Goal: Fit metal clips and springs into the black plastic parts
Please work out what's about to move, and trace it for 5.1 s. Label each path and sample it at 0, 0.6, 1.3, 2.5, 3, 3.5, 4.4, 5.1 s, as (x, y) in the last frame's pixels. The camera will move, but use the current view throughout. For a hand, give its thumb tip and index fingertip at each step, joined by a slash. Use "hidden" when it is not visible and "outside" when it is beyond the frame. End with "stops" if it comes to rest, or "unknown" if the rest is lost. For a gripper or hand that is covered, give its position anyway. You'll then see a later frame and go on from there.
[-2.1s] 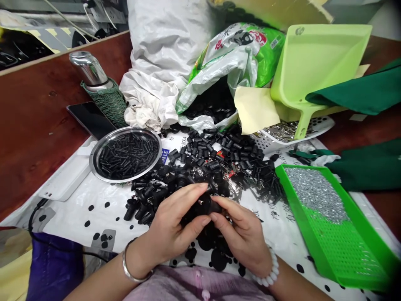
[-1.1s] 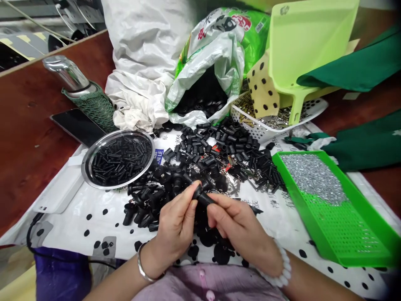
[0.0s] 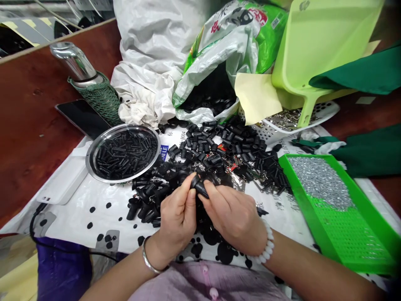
black flanged plastic part: (199, 186) (198, 188) (202, 186) (202, 183) (207, 188) (208, 194) (213, 195) (211, 210)
left hand: (193, 194)/(196, 174) (192, 197)/(198, 177) (193, 194)/(198, 173) (193, 192)/(203, 172) (212, 202)/(218, 184) (205, 198)/(209, 184) (212, 202)/(215, 186) (206, 214)/(206, 211)
right hand: (205, 196)/(203, 182) (200, 193)/(208, 209) (203, 195)/(202, 193) (202, 192)/(200, 192) (213, 192)/(203, 208) (223, 193)/(217, 176) (222, 208)/(216, 175) (218, 220)/(205, 195)

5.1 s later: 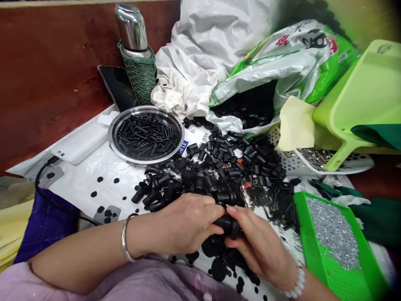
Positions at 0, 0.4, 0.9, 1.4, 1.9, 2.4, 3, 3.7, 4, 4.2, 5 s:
black flanged plastic part: (228, 224) (236, 215) (233, 215) (223, 199) (238, 211) (238, 212) (231, 210) (234, 181) (237, 184) (246, 199) (240, 193)
left hand: (222, 226)/(221, 222) (229, 218)/(226, 209) (229, 220)/(228, 208) (216, 203)/(226, 192) (230, 215)/(236, 203) (237, 218)/(234, 208) (226, 215)/(224, 208) (240, 197)/(236, 185) (239, 197)/(234, 194) (232, 204)/(244, 191) (222, 200)/(239, 177)
right hand: (230, 237)/(228, 207) (240, 230)/(240, 199) (237, 230)/(236, 196) (267, 221)/(267, 187) (243, 229)/(246, 193) (240, 226)/(236, 196) (235, 220)/(226, 193) (246, 201)/(239, 176) (241, 203)/(227, 194) (242, 207)/(231, 200) (251, 204)/(244, 196)

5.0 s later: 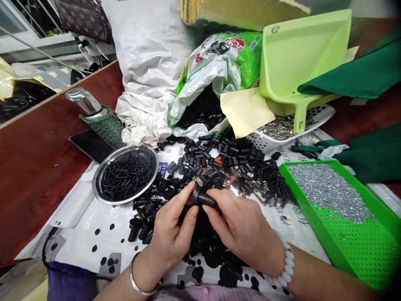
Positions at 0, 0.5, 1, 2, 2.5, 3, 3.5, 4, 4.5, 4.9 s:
black flanged plastic part: (202, 197) (203, 199) (247, 184) (245, 184) (258, 173) (262, 196) (245, 204) (239, 207) (231, 204) (226, 208)
left hand: (193, 209)/(194, 184) (196, 209)/(199, 189) (178, 203)/(186, 185) (238, 182)/(236, 181) (255, 176)/(252, 164) (259, 202)/(261, 189) (236, 214)/(248, 192) (235, 210)/(241, 205) (224, 217)/(230, 194) (219, 218)/(230, 197)
right hand: (210, 204)/(207, 199) (208, 207)/(204, 207) (258, 189)/(255, 184) (241, 187)/(245, 187) (268, 181)/(260, 173) (273, 206)/(268, 196) (253, 207)/(249, 205) (248, 218)/(243, 211) (237, 208)/(234, 210) (232, 210)/(231, 227)

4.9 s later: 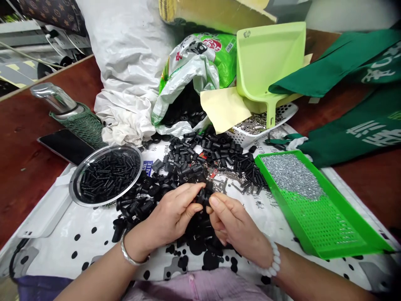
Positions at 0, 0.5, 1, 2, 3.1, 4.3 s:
black flanged plastic part: (206, 196) (203, 206) (203, 216) (208, 218) (217, 212) (201, 211)
left hand: (199, 207)/(208, 186) (204, 220)/(210, 192) (207, 232)/(209, 204) (211, 233)/(220, 209) (205, 223)/(216, 195) (193, 223)/(201, 198)
right hand: (210, 197)/(210, 213) (213, 220)/(204, 224) (207, 231)/(202, 229) (210, 229)/(208, 236) (220, 215)/(216, 210) (202, 215)/(197, 211)

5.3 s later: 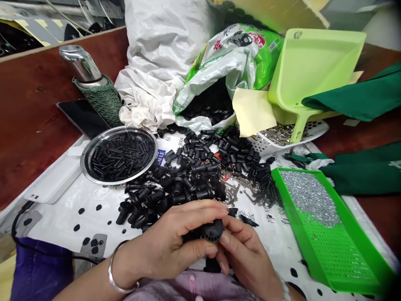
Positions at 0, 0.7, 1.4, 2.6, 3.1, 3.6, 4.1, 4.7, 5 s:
black flanged plastic part: (212, 230) (217, 214) (223, 209) (209, 194) (206, 195) (221, 207) (224, 220) (216, 220) (215, 219)
left hand: (215, 248)/(232, 211) (206, 207)/(218, 195) (214, 223)/(229, 196) (198, 197)/(209, 182) (197, 197)/(207, 181) (214, 236)/(208, 178) (222, 228)/(235, 220) (214, 228)/(221, 226) (212, 227)/(221, 230)
right hand: (220, 233)/(211, 230) (221, 223)/(213, 212) (226, 223)/(223, 205) (213, 197)/(205, 212) (208, 200)/(204, 216) (215, 219)/(212, 225) (244, 224)/(238, 205) (230, 235)/(218, 209) (227, 233)/(215, 210)

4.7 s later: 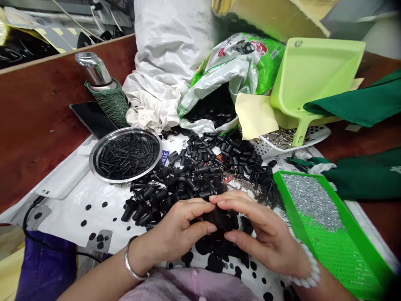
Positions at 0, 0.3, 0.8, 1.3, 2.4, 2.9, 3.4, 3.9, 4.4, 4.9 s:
black flanged plastic part: (219, 218) (218, 217) (216, 210) (218, 219) (220, 219) (225, 216) (219, 217) (217, 221) (224, 215) (229, 222)
left hand: (217, 226)/(223, 225) (214, 225)/(223, 228) (214, 217)/(218, 209) (217, 225)/(222, 225) (217, 222)/(224, 214) (217, 219)/(220, 211) (215, 216)/(221, 219) (216, 225)/(217, 229) (221, 221)/(224, 221) (226, 227)/(228, 220)
right hand: (232, 232)/(221, 206) (229, 231)/(217, 207) (226, 220)/(222, 204) (234, 221)/(224, 216) (236, 225)/(228, 218) (235, 227)/(232, 206) (243, 227)/(238, 198) (230, 221)/(226, 223) (237, 215)/(237, 217) (242, 226)/(239, 225)

